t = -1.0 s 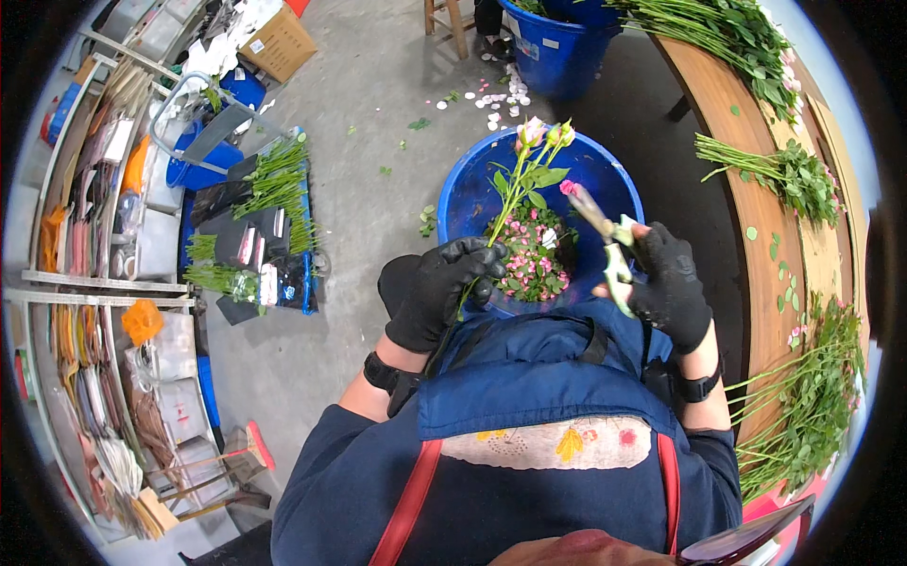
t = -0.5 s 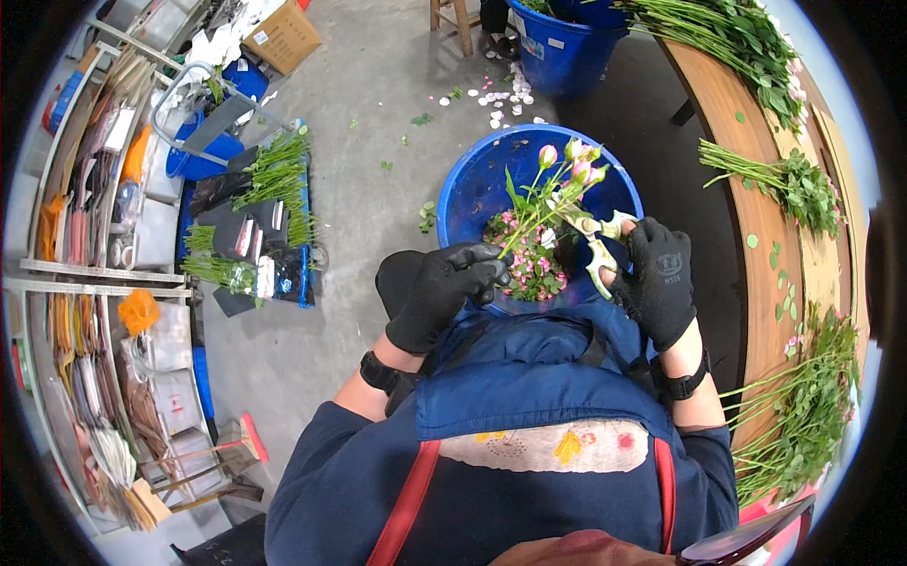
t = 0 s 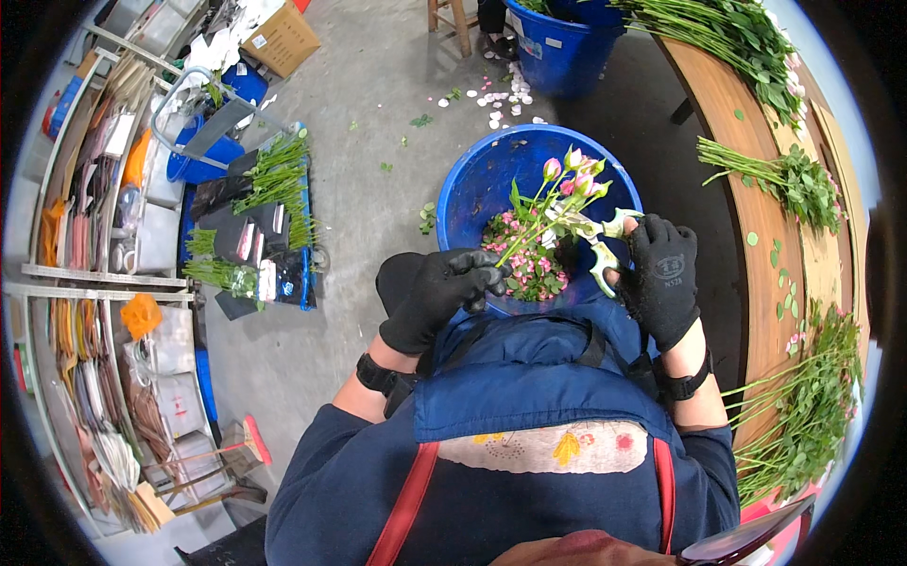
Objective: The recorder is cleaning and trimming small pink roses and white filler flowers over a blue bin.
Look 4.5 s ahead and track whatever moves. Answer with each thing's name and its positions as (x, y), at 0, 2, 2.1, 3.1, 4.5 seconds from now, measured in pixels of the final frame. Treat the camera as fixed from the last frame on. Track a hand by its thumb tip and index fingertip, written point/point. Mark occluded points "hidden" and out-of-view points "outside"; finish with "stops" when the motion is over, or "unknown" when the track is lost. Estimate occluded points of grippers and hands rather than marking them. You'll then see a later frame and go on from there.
pale green-handled scissors: (594, 236) (610, 269) (609, 269) (626, 237) (777, 287)
pale pink rosebud stem: (539, 215) (546, 193) (546, 194) (571, 216) (644, 129)
left hand: (492, 272)/(498, 268) (513, 259)/(514, 246) (513, 259)/(514, 246) (526, 276)/(524, 259) (602, 203)/(618, 193)
right hand: (613, 269)/(630, 225) (610, 283)/(587, 283) (606, 286)/(591, 286) (629, 270)/(650, 239) (551, 273)/(549, 273)

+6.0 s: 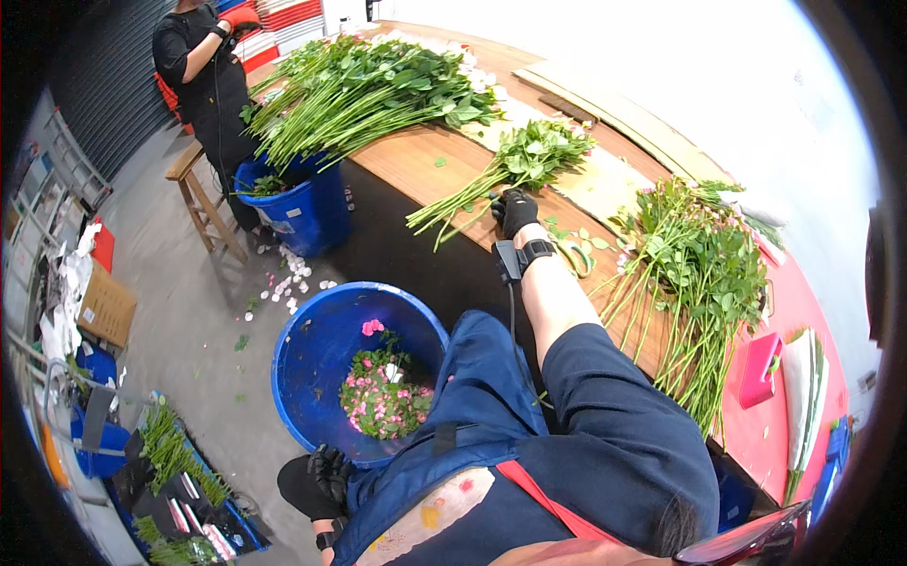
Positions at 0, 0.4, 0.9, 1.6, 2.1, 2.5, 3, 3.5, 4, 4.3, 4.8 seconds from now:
leafy bright pink spray rose stem: hidden (482, 147) (258, 303) (259, 363) (244, 352) (248, 324) (252, 357) (301, 391) (330, 424) (337, 425) (344, 427)
left hand: (317, 461)/(322, 449) (331, 463)/(323, 445) (281, 357)/(277, 333) (334, 395)/(345, 393) (280, 387)/(288, 374) (331, 400)/(312, 381) (289, 403)/(287, 385) (290, 422)/(279, 398) (305, 438)/(296, 417) (326, 442)/(309, 419) (329, 440)/(317, 417)
right hand: (503, 187)/(498, 190) (443, 238)/(444, 233) (357, 404)/(361, 397) (371, 430)/(354, 426) (370, 408)/(359, 397) (363, 396)/(366, 391) (375, 409)/(373, 402) (455, 294)/(457, 275) (576, 253)/(582, 244) (593, 255)/(594, 238) (591, 255)/(589, 236)

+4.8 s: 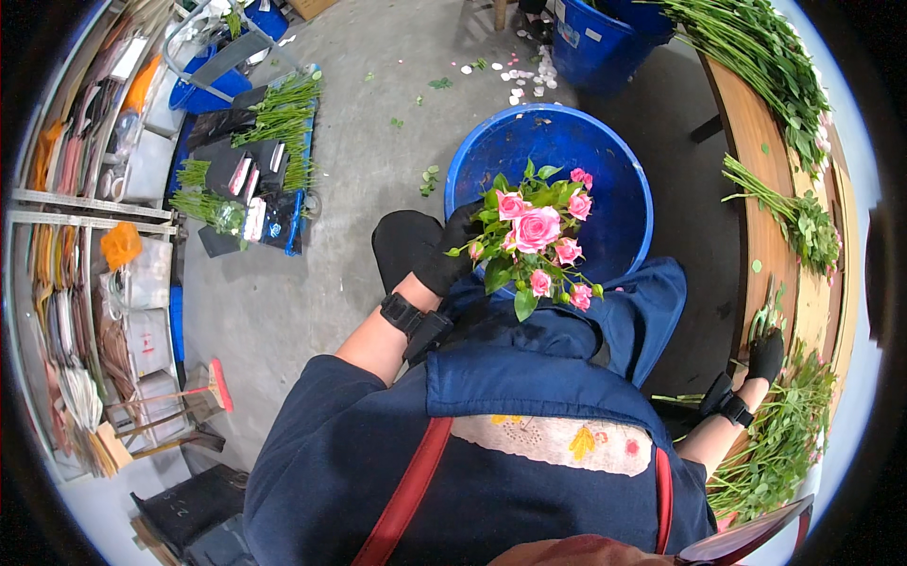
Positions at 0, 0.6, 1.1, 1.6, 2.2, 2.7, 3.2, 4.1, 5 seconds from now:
pale green-handled scissors: (768, 313) (760, 315) (741, 281) (626, 274) (644, 260) (641, 252) (637, 269) (616, 254) (596, 283)
leafy bright pink spray rose stem: (531, 238) (522, 223) (498, 186) (531, 148) (538, 156) (532, 152) (541, 143) (572, 160) (560, 140)
left hand: (508, 235)/(513, 205) (497, 230)/(506, 213) (483, 233)/(493, 204) (524, 210)/(536, 198) (532, 209)/(544, 196) (530, 214)/(545, 191) (538, 215)/(542, 209) (550, 210)/(559, 192) (549, 192)/(552, 179)
right hand: (762, 339)/(774, 327) (759, 336)/(769, 328) (712, 309)/(727, 273) (592, 326)/(591, 271) (615, 291)/(604, 269) (612, 274)/(600, 265) (606, 292)/(606, 279) (591, 281)/(577, 265) (580, 299)/(586, 296)

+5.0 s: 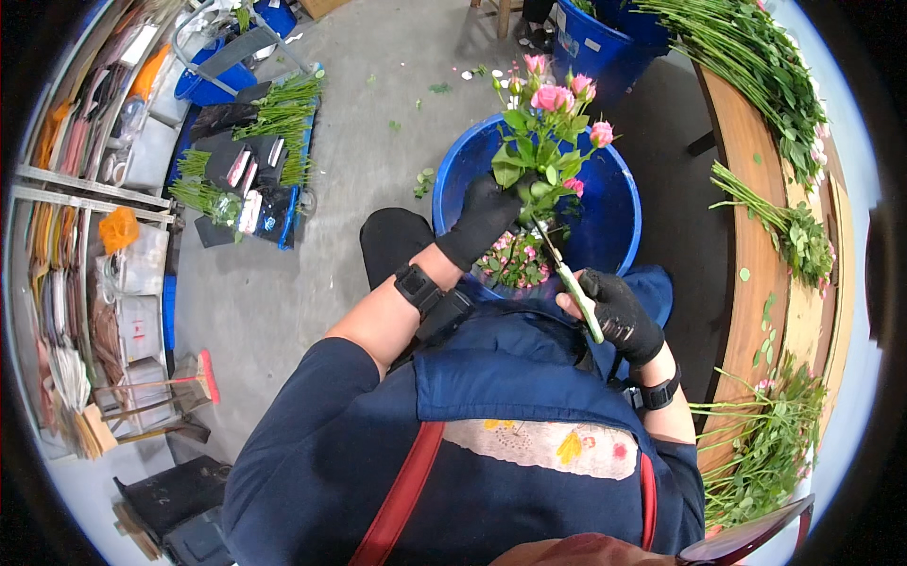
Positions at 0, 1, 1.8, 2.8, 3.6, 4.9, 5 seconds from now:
pale green-handled scissors: (567, 277) (553, 244) (587, 252) (588, 251) (608, 270) (613, 273) (605, 279)
leafy bright pink spray rose stem: (546, 141) (530, 129) (488, 149) (508, 171) (473, 155) hidden hidden
left hand: (533, 192)/(537, 180) (517, 180)/(519, 159) (484, 218)/(491, 194) (509, 229)/(516, 204) (485, 193)/(504, 184) unknown
right hand: (557, 298)/(565, 296) (551, 247)/(537, 273) (573, 284)/(579, 271) (571, 274)/(579, 271) (592, 291)/(597, 286) (593, 298)/(599, 283) (589, 309)/(595, 289)

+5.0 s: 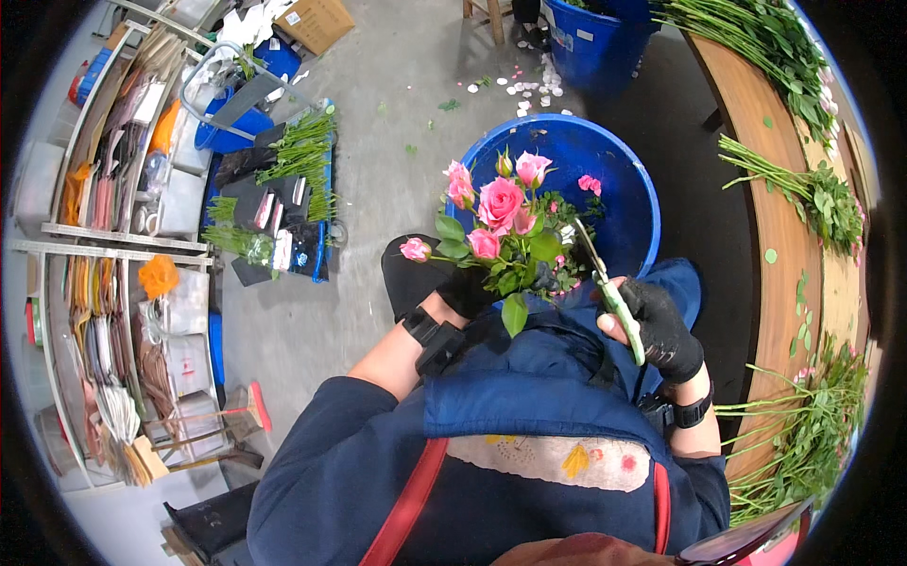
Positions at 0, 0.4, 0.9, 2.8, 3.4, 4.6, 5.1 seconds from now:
pale green-handled scissors: (608, 289) (595, 296) (556, 299) (589, 325) (621, 278) (785, 291) (785, 291)
right hand: (592, 323)/(599, 300) (585, 330)/(592, 306) (560, 332)/(571, 310) (586, 353)/(594, 334) (626, 305)/(631, 304) (617, 219)/(618, 218) (612, 233)/(614, 227)

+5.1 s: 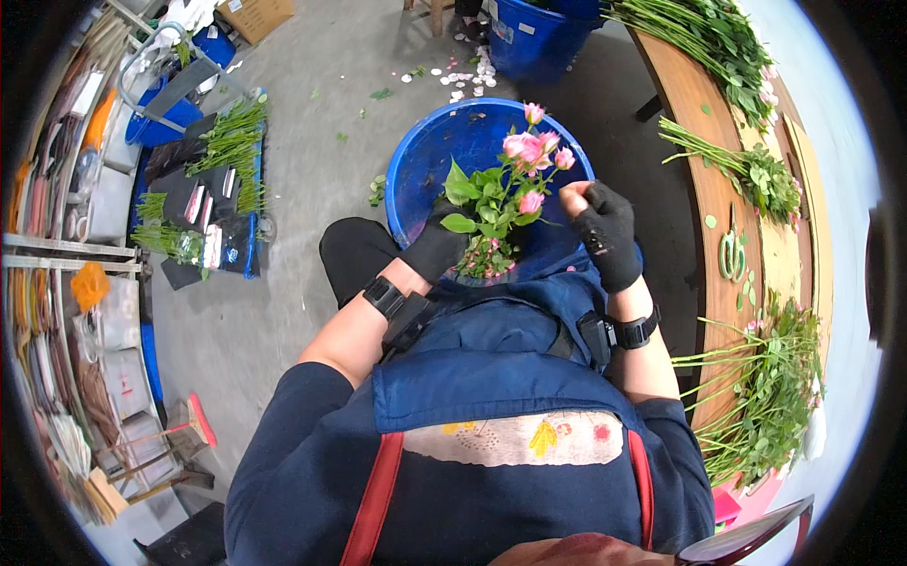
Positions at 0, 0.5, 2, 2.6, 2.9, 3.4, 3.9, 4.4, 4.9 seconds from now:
leafy bright pink spray rose stem: (510, 187) (559, 187) (520, 261) (520, 261) (520, 257) (517, 255) (519, 250) (523, 254) (525, 267)
left hand: (490, 221)/(499, 196) (477, 236)/(477, 208) (520, 232)/(523, 212) (521, 229)/(525, 209) (518, 233)/(521, 210) (518, 230)/(517, 212) (519, 226)/(521, 204) (519, 239)/(523, 211) (521, 236)/(526, 214)
right hand: (564, 197)/(565, 193) (573, 215)/(578, 214) (541, 217)/(545, 206) (558, 205)/(565, 195) (537, 210)/(550, 200) (533, 208)/(548, 200) (540, 195)/(551, 192) (542, 210)/(549, 194) (544, 202)/(550, 203)

